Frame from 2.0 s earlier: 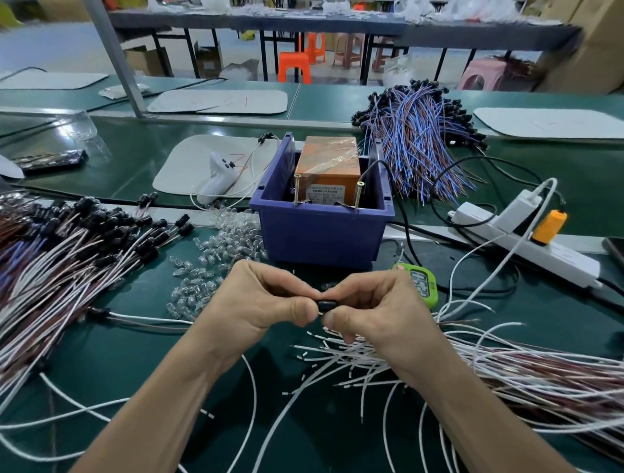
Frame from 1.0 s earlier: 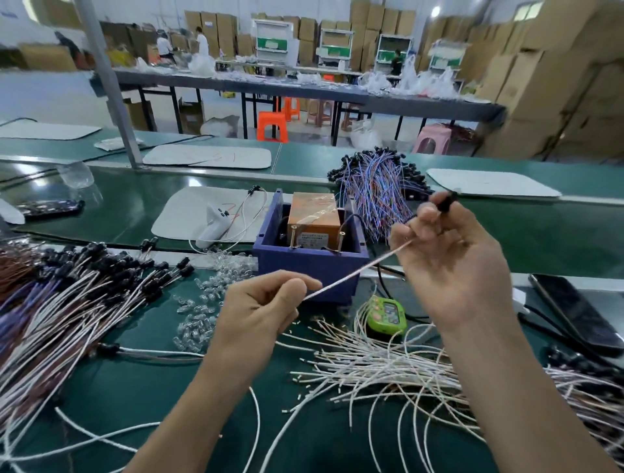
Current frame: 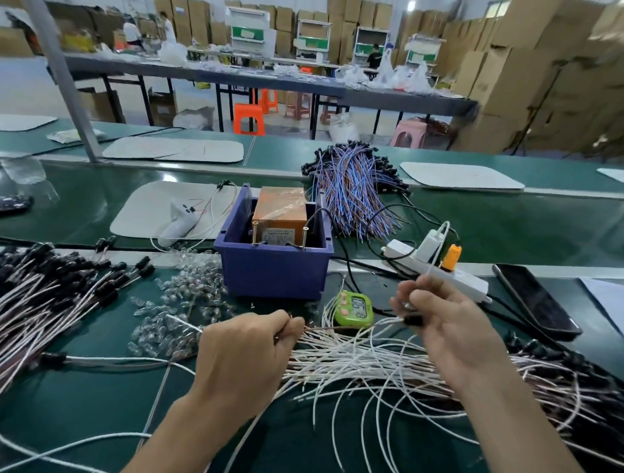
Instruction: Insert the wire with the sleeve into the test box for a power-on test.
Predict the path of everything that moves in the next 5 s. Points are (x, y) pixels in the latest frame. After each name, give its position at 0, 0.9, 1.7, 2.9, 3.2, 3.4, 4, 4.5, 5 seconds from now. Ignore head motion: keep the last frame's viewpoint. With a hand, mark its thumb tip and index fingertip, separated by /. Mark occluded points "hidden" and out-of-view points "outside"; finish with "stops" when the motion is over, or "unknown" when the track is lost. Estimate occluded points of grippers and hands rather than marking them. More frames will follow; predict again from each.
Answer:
white and brown wire with black socket: (341, 333) (300, 335) (308, 446) (307, 425) (288, 338) (288, 335) (287, 344) (281, 348) (288, 349)
left hand: (294, 312)/(268, 346) (278, 320)/(268, 329) (249, 320)/(232, 340) (235, 271)/(253, 293) (231, 266)/(252, 262) (239, 259)/(249, 267) (241, 262)/(247, 286) (252, 264)/(258, 280) (254, 267)/(263, 276)
right hand: (403, 302)/(415, 286) (289, 338)/(274, 335) (261, 320)/(236, 312) (319, 289)/(300, 306) (346, 224)/(346, 230) (323, 233)/(325, 239) (315, 241)/(319, 250) (318, 237)/(326, 248) (319, 235)/(326, 248)

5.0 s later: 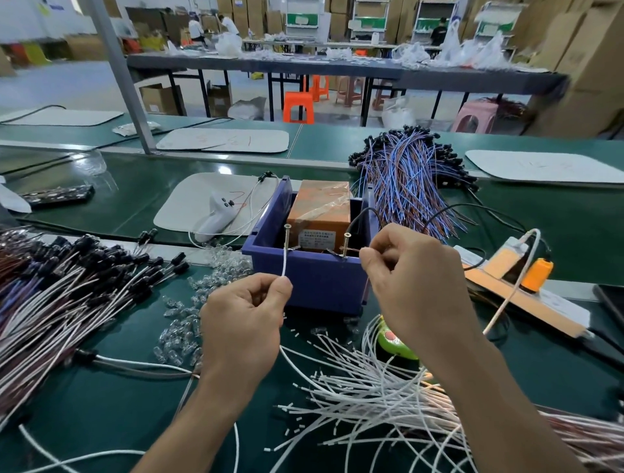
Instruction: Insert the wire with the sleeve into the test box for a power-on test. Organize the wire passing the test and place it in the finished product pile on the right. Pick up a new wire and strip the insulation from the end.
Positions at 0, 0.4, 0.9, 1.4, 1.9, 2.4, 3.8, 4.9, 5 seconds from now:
white and brown wire with black socket: (317, 382) (321, 384) (344, 404) outside (482, 420) hidden hidden hidden hidden
white and brown wire with black socket: (190, 372) (190, 372) (190, 372) (190, 372) (190, 372) (190, 372) (147, 362) (313, 272) (331, 292)
bundle of white and brown wires: (449, 410) (449, 410) (449, 410) (449, 410) (449, 410) outside outside stops
left hand: (284, 277)/(294, 290) (289, 274)/(296, 285) (308, 300)/(305, 331) (391, 368)/(417, 378) (426, 374)/(436, 368) (409, 374)/(409, 345) (42, 364)/(56, 349) (238, 291)/(254, 286) (261, 299)/(276, 292)
right hand: (362, 245)/(371, 262) (379, 242)/(384, 254) (393, 278)/(406, 291) (604, 336)/outside (522, 433)/(524, 439) (477, 447)/(488, 376) (117, 349)/(123, 345) (389, 282)/(399, 270) (417, 324)/(426, 312)

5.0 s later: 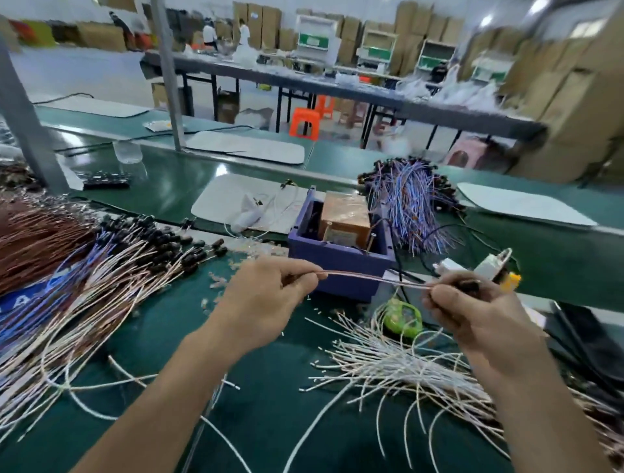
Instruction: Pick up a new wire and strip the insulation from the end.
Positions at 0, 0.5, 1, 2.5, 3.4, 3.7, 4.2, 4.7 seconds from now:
white and brown wire with black socket: (361, 277) (372, 312) (377, 294) (363, 306) (340, 336) (339, 341) stops
left hand: (314, 273)/(329, 268) (367, 306)/(363, 305) (330, 285)/(335, 271) (319, 287)/(320, 278) (300, 266)/(301, 269) (307, 248)/(312, 257) (312, 255)/(316, 267) (315, 258)/(318, 270)
right hand: (430, 296)/(437, 287) (365, 321)/(355, 293) (376, 299)/(364, 300) (368, 298)/(355, 293) (375, 269)/(372, 266) (378, 247)/(381, 255) (385, 250)/(389, 256) (387, 247)/(392, 255)

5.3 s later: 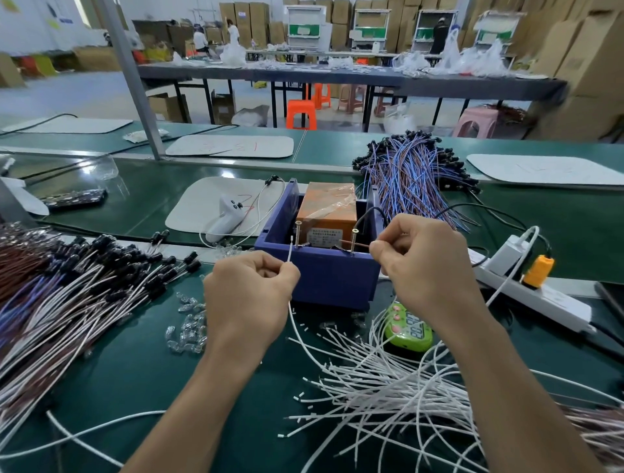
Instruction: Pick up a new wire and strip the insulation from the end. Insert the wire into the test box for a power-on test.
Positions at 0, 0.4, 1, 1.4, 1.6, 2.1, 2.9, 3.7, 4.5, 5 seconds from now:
white and brown wire with black socket: (322, 363) (328, 365) (333, 382) (340, 380) (341, 375) (343, 368) (323, 392) (323, 396) stops
left hand: (290, 263)/(291, 280) (294, 260)/(297, 277) (344, 274)/(336, 296) (308, 253)/(320, 262) (307, 258)/(312, 268) (310, 270)/(315, 260) (293, 270)/(300, 298) (303, 274)/(305, 305) (298, 273)/(305, 306) (298, 276)/(306, 307)
right hand: (373, 243)/(378, 254) (373, 240)/(380, 253) (326, 239)/(329, 267) (320, 254)/(323, 272) (317, 265)/(320, 279) (336, 251)/(343, 271) (377, 227)/(377, 238) (375, 240)/(377, 252) stops

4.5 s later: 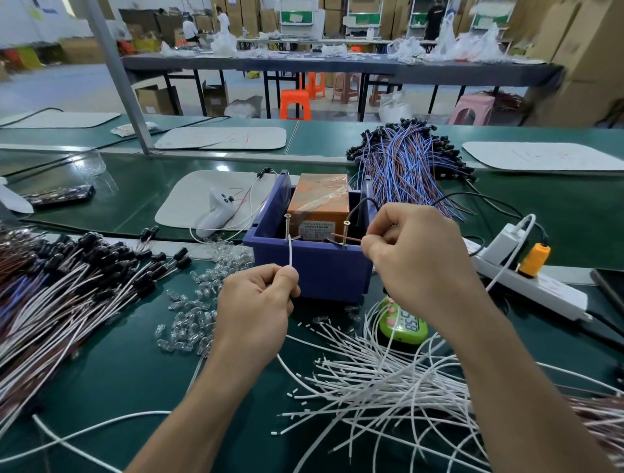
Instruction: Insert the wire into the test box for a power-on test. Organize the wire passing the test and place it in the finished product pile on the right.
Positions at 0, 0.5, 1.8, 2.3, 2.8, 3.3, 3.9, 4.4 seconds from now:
white and brown wire with black socket: (317, 393) (318, 394) (313, 398) (511, 417) (475, 420) hidden hidden hidden
bundle of white and brown wires: (458, 392) (458, 392) (458, 392) (458, 392) (458, 392) (458, 392) (525, 415) (511, 409)
left hand: (289, 268)/(296, 302) (289, 270)/(298, 302) (296, 272)/(295, 307) (338, 288)/(357, 305) (400, 351)/(408, 346) (532, 450)/(552, 381) (471, 411)/(451, 410) (412, 355)/(379, 370)
right hand: (365, 235)/(370, 245) (368, 235)/(371, 246) (373, 238)/(378, 249) (594, 252)/(565, 226) (521, 402)/(522, 404) outside/(533, 365) (556, 443)/(543, 397) (551, 435)/(551, 406)

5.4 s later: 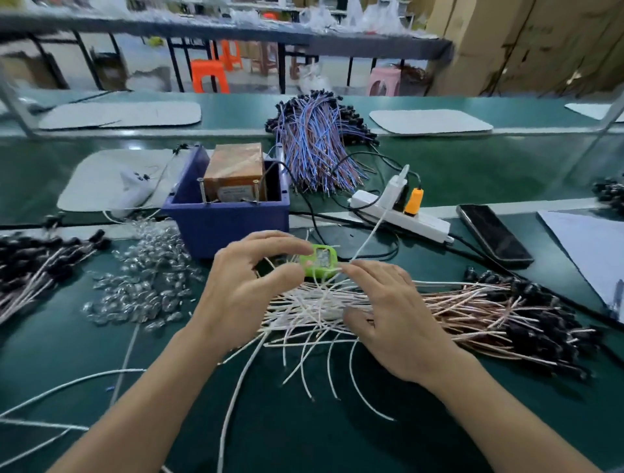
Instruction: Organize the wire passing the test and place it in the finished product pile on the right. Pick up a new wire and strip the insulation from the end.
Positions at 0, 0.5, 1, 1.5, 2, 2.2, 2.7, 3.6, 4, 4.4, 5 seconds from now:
white and brown wire with black socket: hidden hidden hidden hidden outside outside (162, 220) (256, 260) (258, 260) (275, 263) (285, 261)
left hand: (300, 270)/(317, 251) (91, 263)/(112, 253) (8, 315)/(30, 305) outside (7, 295)/(10, 269) (21, 276)/(32, 272) (74, 228)/(75, 210) (245, 258)/(244, 259) (242, 263)/(244, 274) (254, 262)/(253, 259) (197, 243)/(197, 230)
right hand: (345, 306)/(337, 264) (179, 295)/(155, 241) (66, 344)/(77, 339) (58, 284)/(25, 270) (35, 235)/(50, 255) (32, 178)/(41, 203) (264, 203)/(266, 222) (268, 265)/(250, 261) (271, 250)/(260, 248) (282, 247)/(279, 254) (292, 258)/(282, 264)

